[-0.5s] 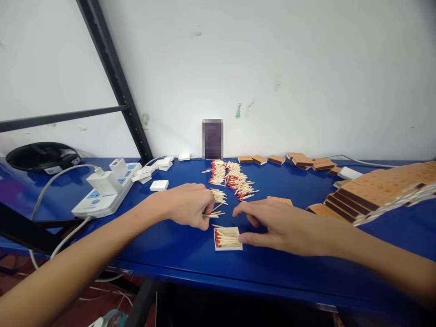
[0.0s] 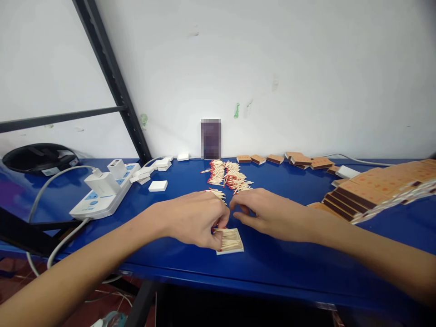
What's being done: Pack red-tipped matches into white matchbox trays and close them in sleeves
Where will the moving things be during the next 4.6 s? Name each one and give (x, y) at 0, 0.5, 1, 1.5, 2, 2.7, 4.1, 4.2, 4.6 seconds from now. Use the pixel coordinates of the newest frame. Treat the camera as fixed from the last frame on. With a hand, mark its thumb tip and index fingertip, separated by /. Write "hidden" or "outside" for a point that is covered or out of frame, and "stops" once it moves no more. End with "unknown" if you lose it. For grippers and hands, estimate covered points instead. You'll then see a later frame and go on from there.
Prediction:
red-tipped match: hidden hidden (243, 227) (269, 226) (272, 224) (285, 280) (244, 228) (238, 231) (240, 221)
left hand: (214, 238)/(215, 232) (219, 243)/(220, 240) (216, 215)/(226, 221) (232, 224)/(237, 222) (222, 222)/(242, 227) (224, 236)/(229, 235) (228, 235)/(228, 235) (224, 234)/(229, 226) (223, 251)/(221, 232)
right hand: (238, 216)/(239, 219) (227, 214)/(227, 219) (248, 221)/(253, 226) (258, 221)/(270, 228) (268, 223)/(274, 229) (241, 230)/(247, 237) (249, 227)/(256, 237) (243, 229)/(251, 240) (233, 221)/(239, 227)

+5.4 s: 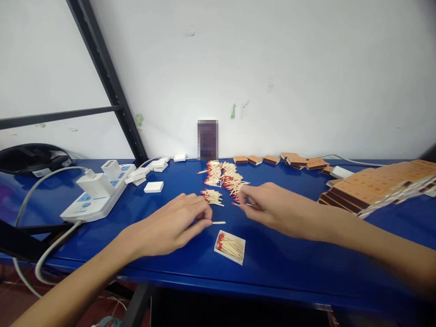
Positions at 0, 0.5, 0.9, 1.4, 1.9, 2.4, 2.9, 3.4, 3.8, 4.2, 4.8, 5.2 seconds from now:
left hand: (212, 223)/(207, 228) (219, 250)/(218, 231) (219, 236)/(212, 221) (198, 183)/(208, 186) (208, 183)/(207, 189) (203, 193)/(202, 197) (210, 202)/(208, 203) (206, 198)/(205, 202) (207, 197)/(206, 201) (198, 200)/(200, 202) (202, 203)/(203, 205) (207, 202)/(206, 204)
right hand: (243, 205)/(250, 211) (233, 236)/(245, 243) (237, 210)/(240, 213) (222, 206)/(223, 211) (223, 210)/(219, 210) (222, 207)/(215, 205) (223, 207)/(214, 204) (222, 207)/(215, 203) (223, 210)/(216, 211) (222, 212)/(220, 215) (219, 211)/(214, 204) (222, 212)/(213, 209)

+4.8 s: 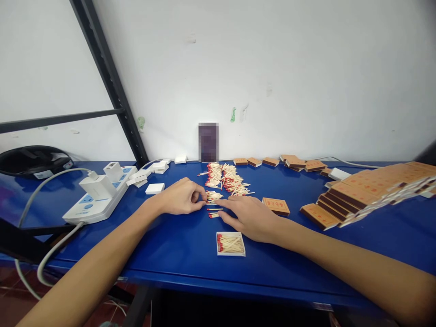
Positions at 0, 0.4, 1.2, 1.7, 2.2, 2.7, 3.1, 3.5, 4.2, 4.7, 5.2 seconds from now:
left hand: (203, 204)/(204, 206) (209, 203)/(207, 205) (206, 204)/(208, 207) (205, 205)/(204, 209) (201, 197)/(203, 197) (201, 202)/(202, 205) (207, 206)/(204, 209) (210, 204)/(203, 207) (204, 201)/(205, 203) (204, 207)/(204, 210) (206, 196)/(208, 199)
right hand: (220, 212)/(214, 205) (223, 213)/(214, 210) (225, 199)/(225, 203) (222, 204)/(222, 205) (222, 204)/(217, 205) (224, 204)/(215, 202) (224, 203)/(215, 203) (225, 205)/(215, 205) stops

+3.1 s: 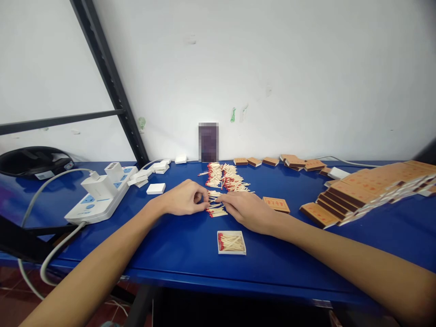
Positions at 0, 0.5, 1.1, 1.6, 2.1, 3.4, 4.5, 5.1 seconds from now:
left hand: (208, 205)/(204, 208) (210, 204)/(203, 206) (205, 201)/(206, 203) (205, 206)/(204, 210) (206, 196)/(209, 198) (216, 214)/(211, 212) (213, 214)/(208, 213) (212, 214)/(208, 216)
right hand: (225, 203)/(216, 203) (225, 204)/(216, 205) (225, 204)/(216, 206) (225, 205)/(216, 206) (225, 205)/(216, 207) (218, 211)/(219, 211) (220, 213)/(223, 211) (222, 212)/(226, 212)

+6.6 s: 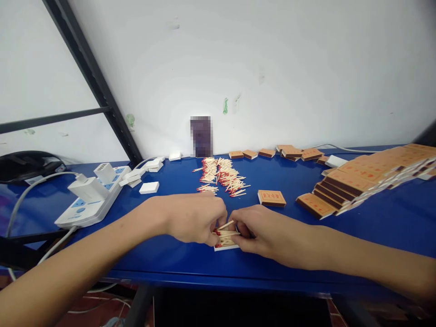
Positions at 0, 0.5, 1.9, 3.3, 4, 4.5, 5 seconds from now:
left hand: (216, 240)/(215, 239) (213, 242)/(215, 232) (193, 191)/(201, 189) (196, 200)/(202, 195) (199, 203)/(200, 200) stops
right hand: (235, 237)/(245, 242) (238, 234)/(235, 230) (216, 199)/(215, 198) (216, 200)/(211, 203) (214, 199)/(209, 200) (214, 200)/(208, 204) (212, 202)/(208, 204)

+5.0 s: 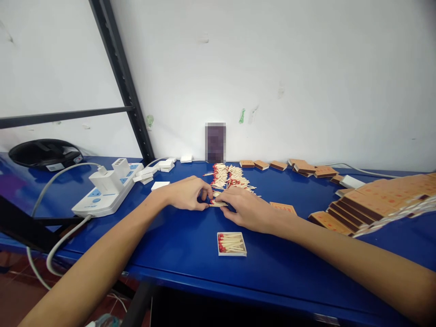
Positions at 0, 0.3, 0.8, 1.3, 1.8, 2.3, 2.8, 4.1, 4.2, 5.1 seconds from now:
small bunch of red-tipped matches: (218, 204) (218, 204) (216, 204) (219, 206) (217, 205) (219, 206) (220, 204) (233, 240) (233, 240) hidden
left hand: (207, 207)/(211, 202) (207, 207)/(210, 202) (205, 206)/(211, 203) (215, 215)/(209, 207) (215, 209)/(209, 208) (213, 208)/(208, 208) (213, 209)/(206, 208) (221, 246)/(220, 232) (222, 245)/(221, 233) (234, 265)/(229, 235)
right hand: (223, 207)/(218, 208) (223, 207)/(218, 206) (223, 207)/(218, 209) (224, 208)/(216, 208) (224, 207)/(215, 210) (223, 207)/(216, 210) (224, 207)/(217, 210) (243, 237)/(232, 238) (242, 237)/(233, 239) (249, 254)/(242, 239)

